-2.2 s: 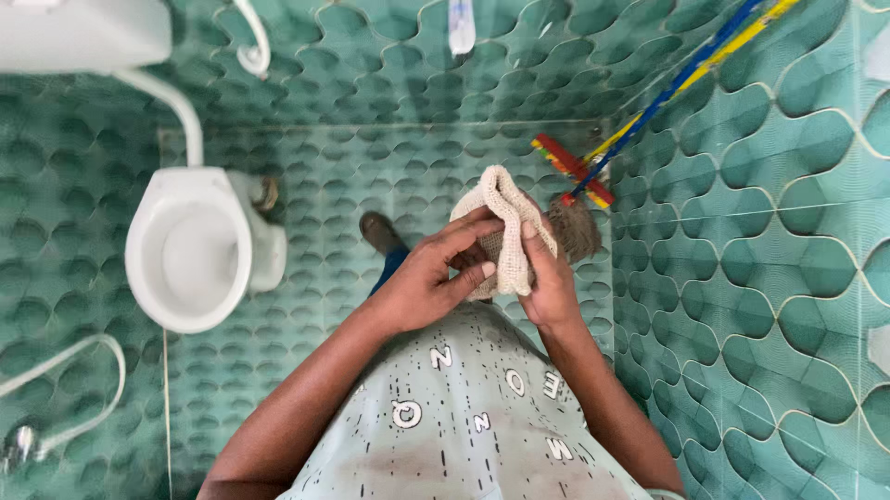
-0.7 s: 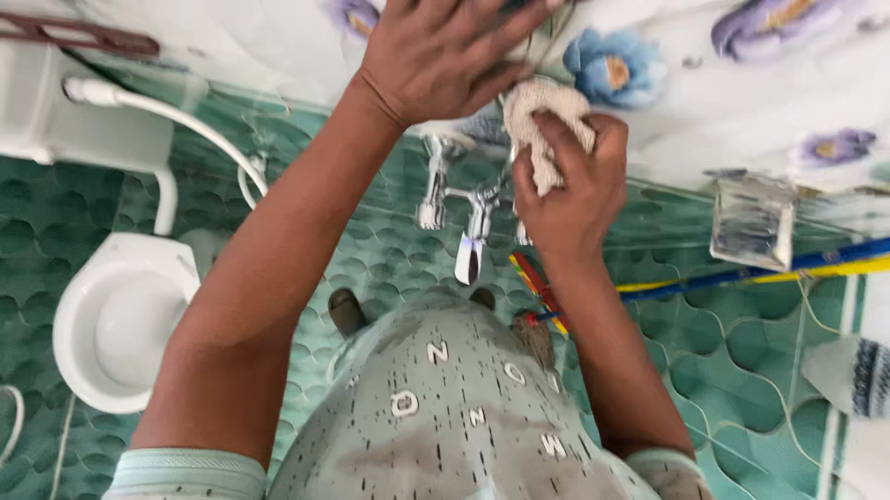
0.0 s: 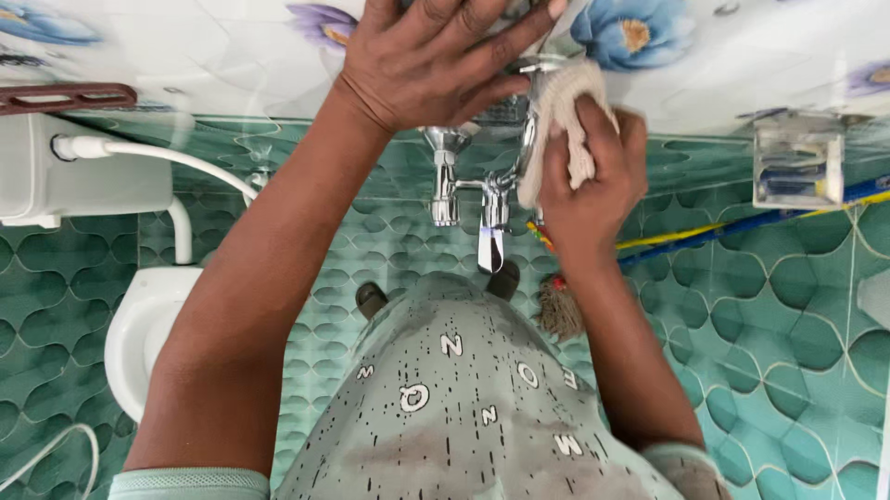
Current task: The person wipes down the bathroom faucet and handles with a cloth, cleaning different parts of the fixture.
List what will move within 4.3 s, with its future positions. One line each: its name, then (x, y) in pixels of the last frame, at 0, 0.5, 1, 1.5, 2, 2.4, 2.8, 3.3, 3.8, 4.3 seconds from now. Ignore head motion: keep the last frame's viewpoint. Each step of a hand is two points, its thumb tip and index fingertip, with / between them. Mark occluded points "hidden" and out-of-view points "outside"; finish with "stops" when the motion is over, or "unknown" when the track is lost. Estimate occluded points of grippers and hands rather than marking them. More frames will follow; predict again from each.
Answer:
beige knitted cloth: (563, 122) (571, 122) (567, 176) (564, 146) (570, 157) (556, 171) (556, 166) (565, 154) (561, 150) (562, 161)
right hand: (555, 125)/(576, 87) (567, 135)/(587, 106) (567, 164)/(592, 135) (558, 163)/(585, 140) (561, 161)/(592, 135) (548, 168)/(583, 142) (550, 171)/(577, 146) (555, 167)/(590, 128) (554, 168)/(590, 123) (553, 174)/(583, 138)

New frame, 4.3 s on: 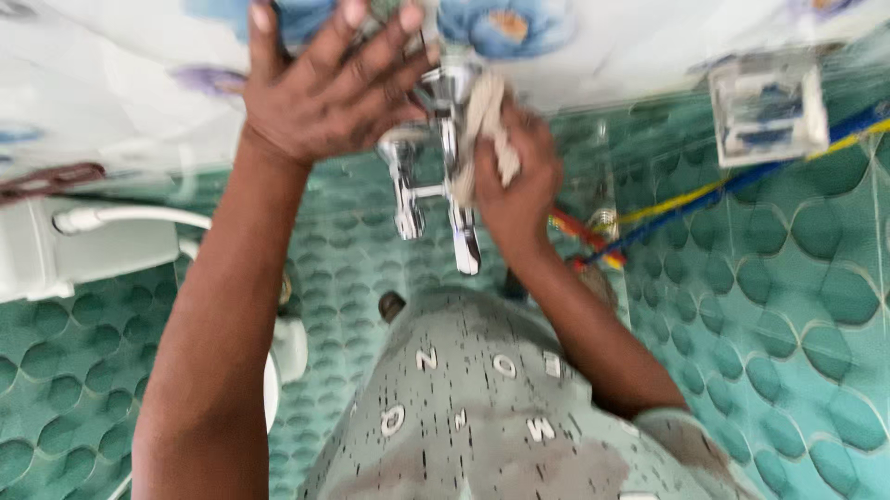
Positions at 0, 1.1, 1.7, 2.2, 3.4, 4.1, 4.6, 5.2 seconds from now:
beige knitted cloth: (485, 132) (457, 142) (444, 141) (399, 138) (420, 315) (350, 214) (341, 220) (345, 225)
left hand: (402, 110)/(423, 44) (390, 105)/(411, 38) (377, 72)/(405, 38) (351, 104)/(372, 74) (368, 288)/(348, 242) (345, 227)/(327, 206) (340, 229)/(328, 211) (343, 233)/(332, 215)
right hand: (482, 147)/(496, 104) (460, 165)/(460, 115) (452, 176)/(423, 127) (403, 170)/(377, 131) (434, 341)/(447, 275) (506, 390)/(485, 345) (476, 419)/(466, 376) (472, 400)/(460, 354)

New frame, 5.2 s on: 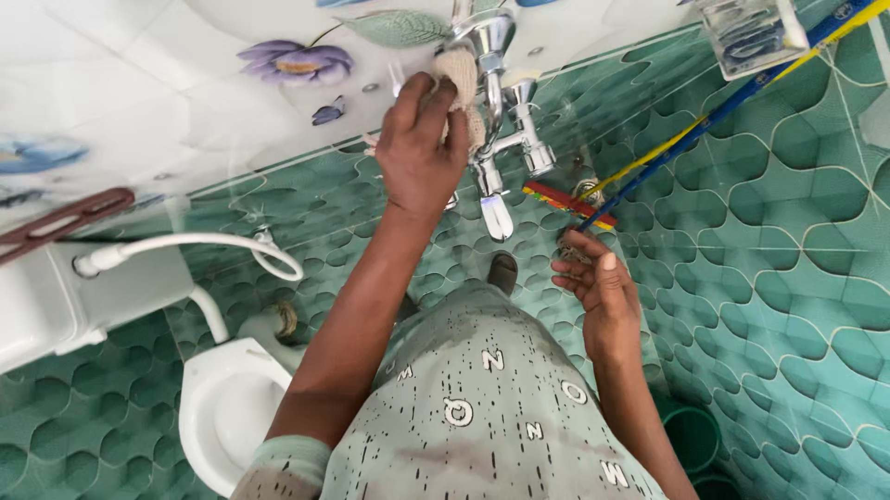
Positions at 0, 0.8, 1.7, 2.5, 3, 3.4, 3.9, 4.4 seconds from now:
beige knitted cloth: (460, 89) (464, 97) (478, 99) (456, 114) (475, 118) (492, 69) (509, 68) (518, 140)
left hand: (456, 105)/(451, 74) (462, 100)/(453, 80) (470, 85)/(461, 71) (453, 102)/(442, 88) (468, 106)/(461, 88) (483, 87)/(482, 54) (497, 78)/(502, 46) (517, 138)/(512, 112)
right hand: (616, 256)/(577, 237) (616, 252)/(577, 235) (601, 252)/(564, 236) (606, 252)/(571, 237) (602, 255)/(569, 243) (603, 241)/(567, 229) (609, 236)/(574, 224) (600, 226)/(595, 178)

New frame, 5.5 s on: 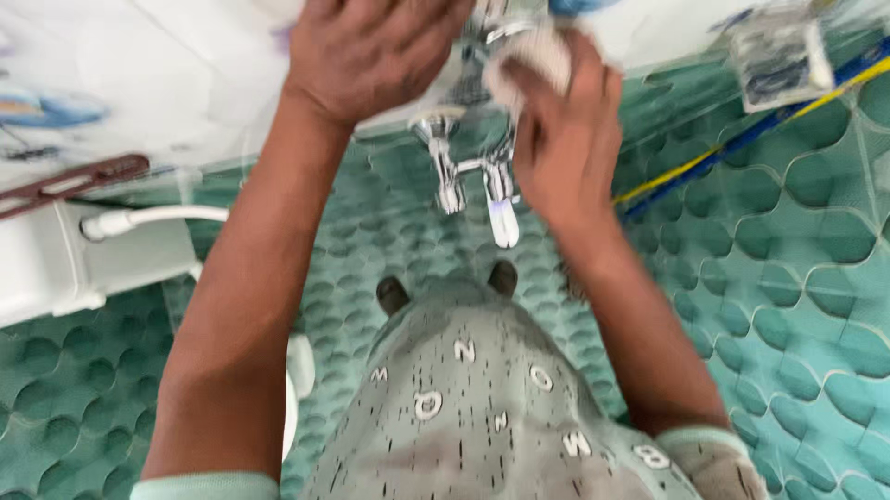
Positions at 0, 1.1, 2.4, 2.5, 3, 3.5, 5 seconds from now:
beige knitted cloth: (528, 67) (500, 97) (509, 167) (509, 167) (520, 118) (507, 167) (509, 162)
left hand: (407, 31)/(438, 8) (401, 44)/(431, 26) (376, 72)/(395, 43) (384, 79)/(401, 23) (380, 80)/(406, 10) (377, 86)/(395, 12) (373, 96)/(383, 24)
right hand: (538, 111)/(512, 65) (493, 143)/(488, 111) (518, 149)/(518, 126) (519, 146)/(517, 125) (525, 97)/(524, 84) (506, 138)/(506, 119) (506, 164)/(509, 135)

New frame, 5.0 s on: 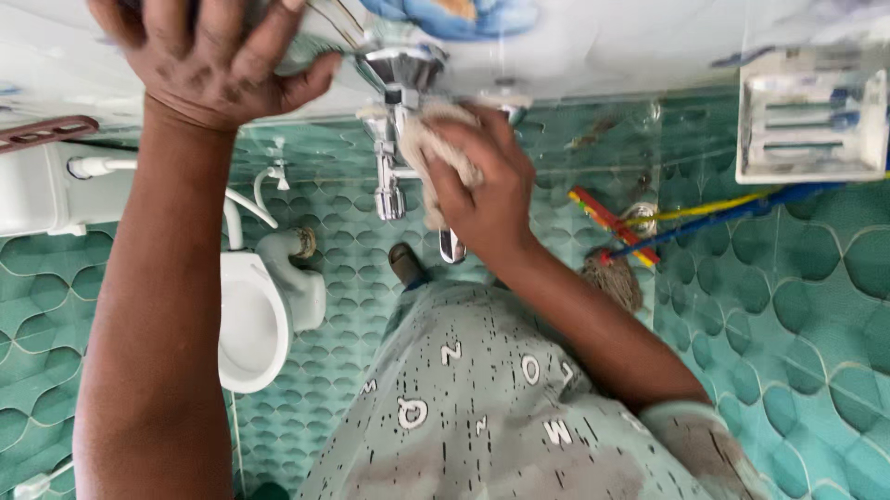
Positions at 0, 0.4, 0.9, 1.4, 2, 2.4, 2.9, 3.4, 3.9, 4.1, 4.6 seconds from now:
beige knitted cloth: (437, 156) (433, 149) (452, 184) (461, 151) (458, 146) (465, 167) (461, 168) (462, 153) (467, 168) (464, 146) (475, 185)
right hand: (435, 157)/(437, 127) (435, 149)/(436, 122) (449, 160)/(449, 133) (459, 159)/(453, 126) (442, 154)/(451, 126) (449, 160)/(451, 134) (443, 158)/(448, 133) (444, 155)/(451, 127) (439, 155)/(455, 130) (440, 145)/(458, 120) (452, 168)/(457, 144)

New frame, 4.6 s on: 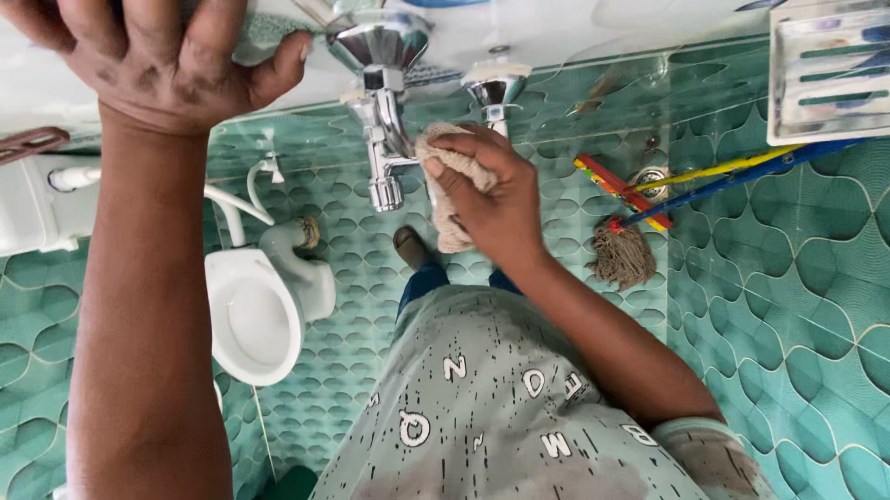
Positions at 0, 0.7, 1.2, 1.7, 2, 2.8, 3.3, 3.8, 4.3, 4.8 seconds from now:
beige knitted cloth: (452, 174) (444, 178) (458, 183) (454, 185) (459, 185) (503, 170) (499, 183) (473, 144) (451, 127) (467, 168)
left hand: (254, 53)/outside (252, 61)/outside (248, 67)/(233, 6) (250, 67)/(240, 15) (251, 62)/(246, 11) (394, 69)/(427, 49) (412, 195)/(418, 180) (295, 303)/(294, 289) (285, 297)/(285, 292) (293, 266)/(294, 263)
right hand: (426, 158)/(429, 132) (435, 163)/(436, 136) (452, 165)/(443, 136) (450, 166)/(442, 138) (455, 168)/(449, 139) (494, 183)/(505, 139) (485, 190)/(491, 158) (477, 175)/(472, 135) (456, 156)/(451, 123) (460, 172)/(460, 139)

